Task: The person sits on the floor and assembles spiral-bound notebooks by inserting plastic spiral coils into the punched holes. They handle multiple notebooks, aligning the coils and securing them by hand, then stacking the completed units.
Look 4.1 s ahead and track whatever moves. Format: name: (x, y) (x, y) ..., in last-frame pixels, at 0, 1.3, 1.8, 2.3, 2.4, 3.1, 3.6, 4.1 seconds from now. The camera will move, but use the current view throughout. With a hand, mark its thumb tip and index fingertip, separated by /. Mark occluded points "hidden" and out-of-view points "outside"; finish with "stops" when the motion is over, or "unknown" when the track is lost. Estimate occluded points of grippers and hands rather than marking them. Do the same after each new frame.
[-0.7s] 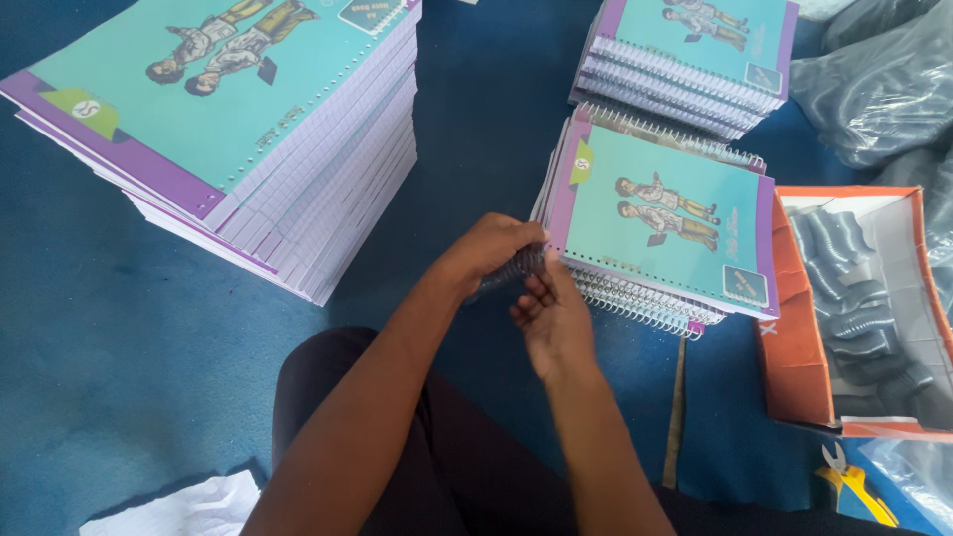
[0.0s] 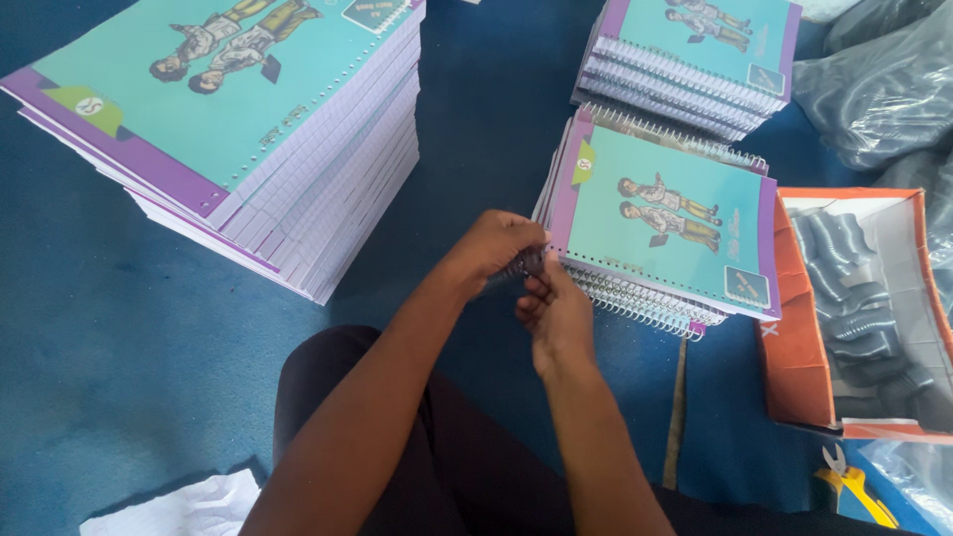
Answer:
clear plastic spiral coil: (515, 268) (507, 283) (492, 268) (492, 268) (494, 268) (507, 259) (511, 266) (507, 268)
left hand: (545, 232)/(548, 243) (543, 268)/(549, 245) (526, 235)/(528, 236) (533, 264)/(537, 241) (533, 261)/(535, 245) (540, 261)/(541, 246) (543, 248)/(532, 264) (545, 250)/(539, 251)
right hand: (552, 254)/(535, 271) (562, 235)/(548, 279) (545, 266)/(533, 260) (550, 254)/(535, 268) (552, 252)/(535, 266) (551, 252)/(537, 268) (556, 251)/(545, 266) (563, 253)/(550, 261)

